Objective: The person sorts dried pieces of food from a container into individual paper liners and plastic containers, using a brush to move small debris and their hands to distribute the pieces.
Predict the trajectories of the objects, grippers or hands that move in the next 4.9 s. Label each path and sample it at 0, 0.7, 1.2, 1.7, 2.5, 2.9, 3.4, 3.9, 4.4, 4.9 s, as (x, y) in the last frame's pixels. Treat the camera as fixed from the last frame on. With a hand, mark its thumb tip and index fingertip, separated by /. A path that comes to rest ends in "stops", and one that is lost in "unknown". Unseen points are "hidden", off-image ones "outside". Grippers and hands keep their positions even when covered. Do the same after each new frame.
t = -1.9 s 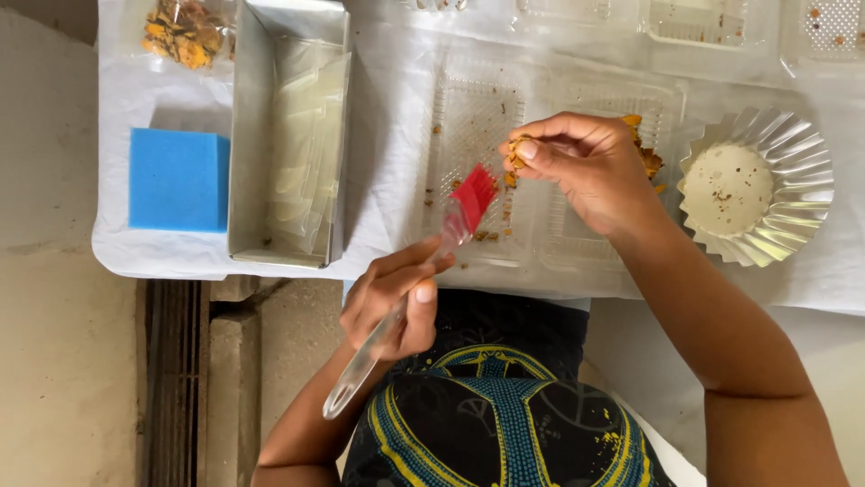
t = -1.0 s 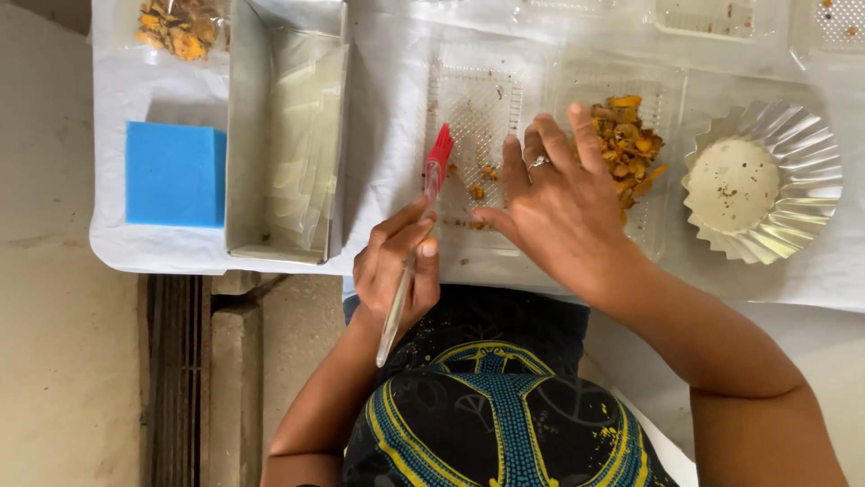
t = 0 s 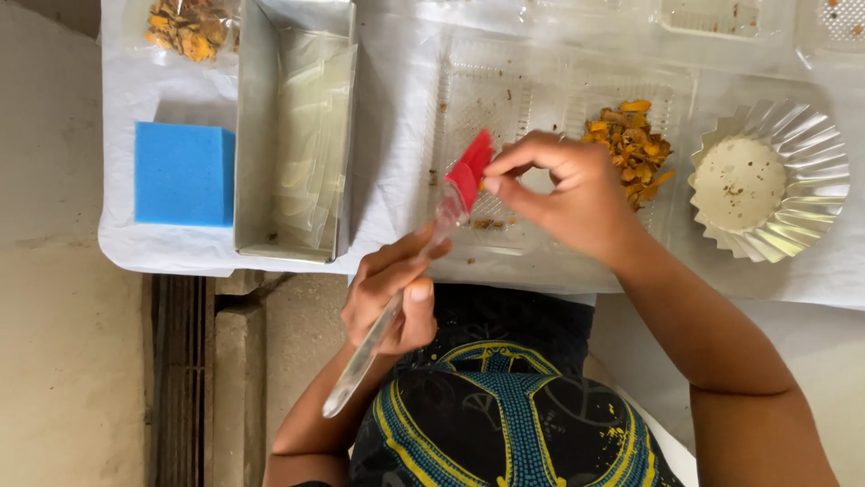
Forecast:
red silicone brush with clear handle: (426, 252) (427, 253) (413, 222) stops
left hand: (425, 282)/(430, 261) (427, 263)/(439, 253) (414, 241)/(414, 225) (425, 232)/(422, 217) (428, 229)/(429, 214) (421, 239)/(423, 219) (419, 236)/(418, 216) (423, 240)/(418, 220) (422, 237)/(422, 217) (423, 238)/(425, 220)
right hand: (490, 185)/(484, 178) (541, 160)/(544, 140) (534, 194)/(539, 169) (444, 234)/(482, 158) (513, 227)/(523, 165) (504, 178)/(503, 154) (526, 181)/(508, 176) (521, 185)/(507, 189) (511, 189)/(509, 189) (505, 175)/(497, 184)

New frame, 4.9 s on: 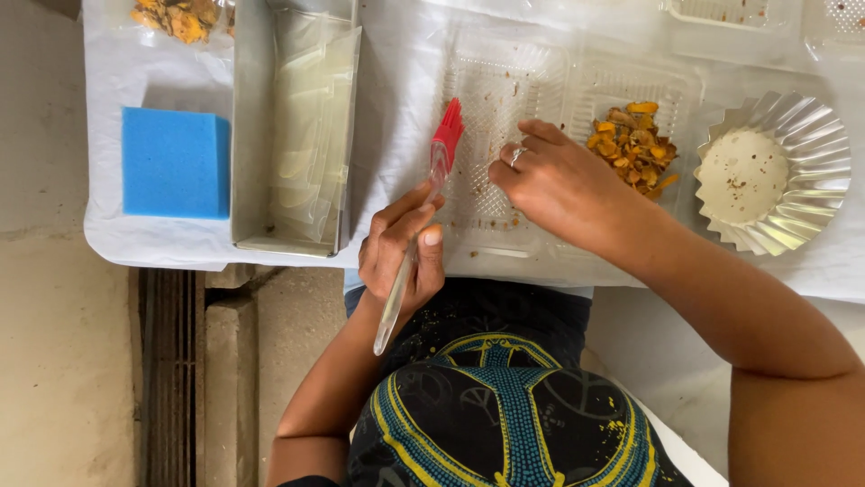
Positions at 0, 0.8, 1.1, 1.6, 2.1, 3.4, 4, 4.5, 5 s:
red silicone brush with clear handle: (426, 210) (434, 243) (437, 232) (433, 221) (434, 223) (435, 233) (467, 184) (442, 162) (439, 149)
clear plastic tray: (492, 141) (492, 141) (492, 141) (492, 141) (492, 141) (492, 141) (482, 138) (433, 136) (427, 135)
clear plastic tray: (627, 156) (627, 156) (627, 156) (627, 156) (627, 156) (627, 156) (620, 154) (585, 138) (578, 130)
left hand: (432, 229)/(434, 210) (429, 267)/(429, 249) (438, 256)/(438, 242) (442, 233)/(440, 217) (443, 232)/(446, 219) (437, 259)/(434, 244) (477, 206)/(491, 185) (423, 208)/(457, 169) (299, 179)/(294, 169)
right hand: (511, 166)/(503, 174) (579, 141)/(580, 137) (620, 176)/(629, 153) (528, 184)/(546, 190) (528, 179)/(530, 193) (608, 144)/(613, 139) (532, 258)/(528, 234) (534, 243)/(507, 233) (523, 263)/(519, 238)

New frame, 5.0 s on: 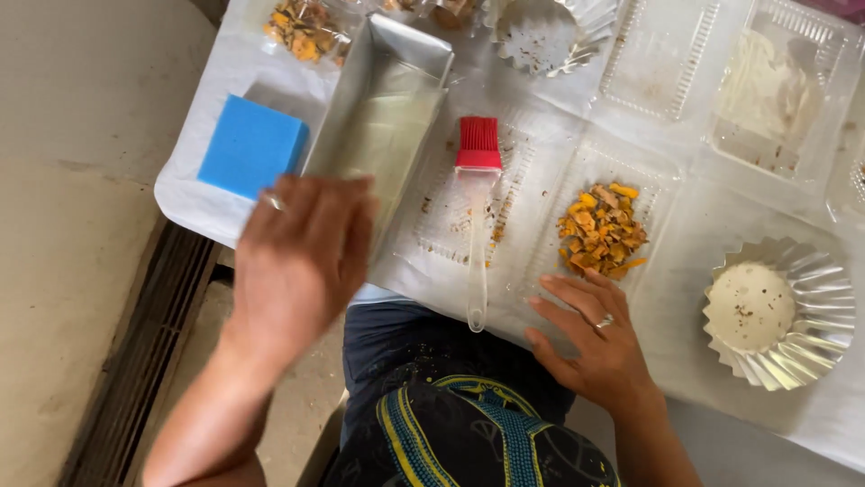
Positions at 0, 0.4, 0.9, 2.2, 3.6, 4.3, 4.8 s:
fluted metal tart mold: (776, 313) (776, 313) (776, 313) (776, 313) (776, 313) (776, 313) (762, 300)
small clear plastic bag: hidden hidden hidden (639, 312) (589, 293) (627, 272) (629, 268)
left hand: (367, 201)/(366, 192) (349, 159)/(340, 188) (341, 257)/(360, 299) (655, 304)/(605, 323) (554, 307)/(537, 302) (547, 271)/(652, 305) (513, 269)/(668, 290)
right hand: (530, 327)/(533, 304) (555, 326)/(558, 310) (613, 360)/(671, 259) (580, 315)/(670, 277) (601, 322)/(605, 198) (654, 368)/(735, 229) (687, 329)/(696, 302)

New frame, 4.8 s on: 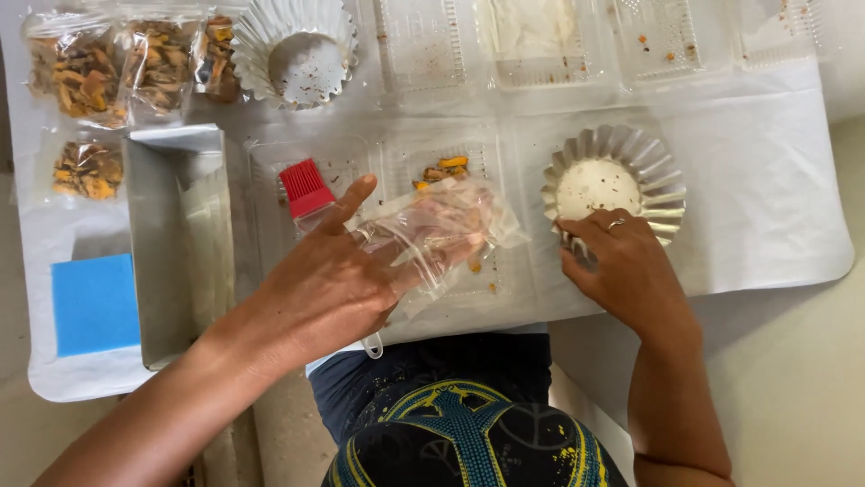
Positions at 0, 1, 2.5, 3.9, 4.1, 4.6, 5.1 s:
fluted metal tart mold: (612, 192) (565, 192) (555, 195) stops
small clear plastic bag: (453, 237) (515, 258) (541, 193) (505, 191) (500, 192) (515, 191) (572, 173)
bunch of dried orange food pieces: (447, 179) (447, 179) (450, 200) (465, 191) (470, 193) (515, 190) (576, 174)
left hand: (371, 285)/(476, 245) (489, 279)/(488, 274) (434, 234)/(455, 237) (440, 188)/(473, 169) (466, 189)/(456, 188) (493, 187)/(480, 161) (492, 175)/(485, 168)
right hand: (568, 250)/(560, 223) (475, 317)/(488, 211) (510, 239)/(532, 135) (470, 245)/(498, 128) (468, 248)/(494, 136) (477, 240)/(519, 126) (526, 220)/(594, 110)

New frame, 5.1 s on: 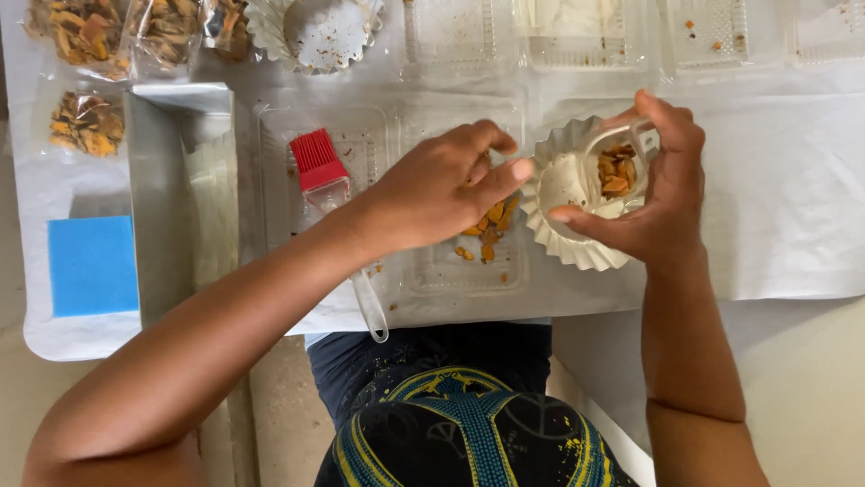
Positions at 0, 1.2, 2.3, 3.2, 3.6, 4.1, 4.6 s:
small clear plastic bag: (611, 169) (562, 182) (519, 185) (529, 201) (532, 193) (602, 175) (589, 180)
bunch of dried orange food pieces: (616, 170) (578, 180) (535, 191) (535, 201) (539, 196) (603, 176) (590, 181)
left hand: (527, 166)/(513, 156) (495, 183)/(499, 176) (473, 166)/(499, 141) (496, 200)/(488, 199) (505, 202)/(506, 202) (483, 258)/(497, 158) (452, 189)/(472, 178)
right hand: (554, 215)/(645, 102) (511, 224)/(573, 122) (479, 238)/(526, 122) (485, 258)/(528, 144) (488, 251)/(530, 137) (552, 222)/(623, 110) (539, 231)/(613, 119)

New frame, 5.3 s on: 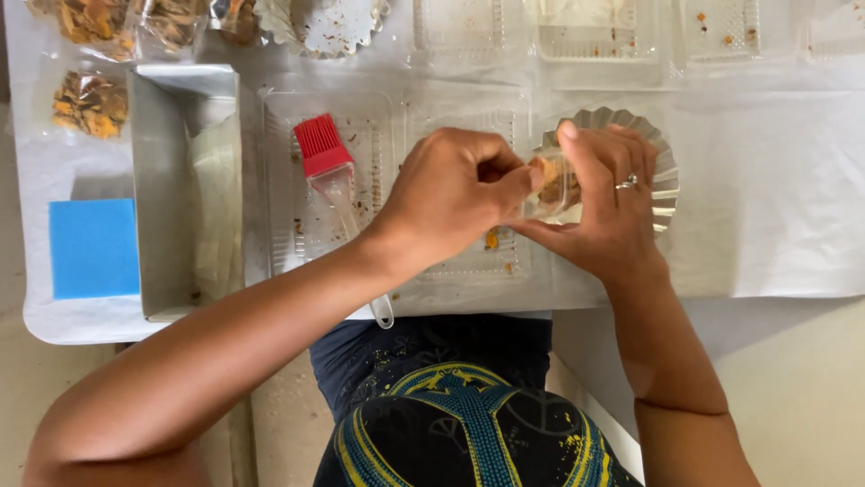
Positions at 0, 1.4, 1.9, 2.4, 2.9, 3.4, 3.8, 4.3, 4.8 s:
small clear plastic bag: (553, 183) (617, 163) (586, 172) (555, 170) (553, 170) (552, 186) (553, 188) (583, 168) (579, 171)
bunch of dried orange food pieces: (557, 183) (620, 168) (596, 176) (564, 176) (553, 173) (556, 184) (550, 193) (592, 167) (587, 170)
left hand: (539, 166)/(522, 202) (495, 200)/(496, 188) (485, 205)/(485, 196) (521, 169)/(501, 161) (508, 159)/(536, 159) (553, 211)/(542, 202) (535, 196)/(508, 184) (537, 146)/(531, 153) (437, 203)/(463, 182)
right hand: (494, 216)/(571, 133) (551, 205)/(659, 91) (530, 219)/(619, 104) (506, 191)/(589, 111) (495, 195)/(580, 106) (502, 228)/(575, 131) (497, 228)/(575, 132) (529, 215)/(629, 103) (526, 216)/(615, 104)

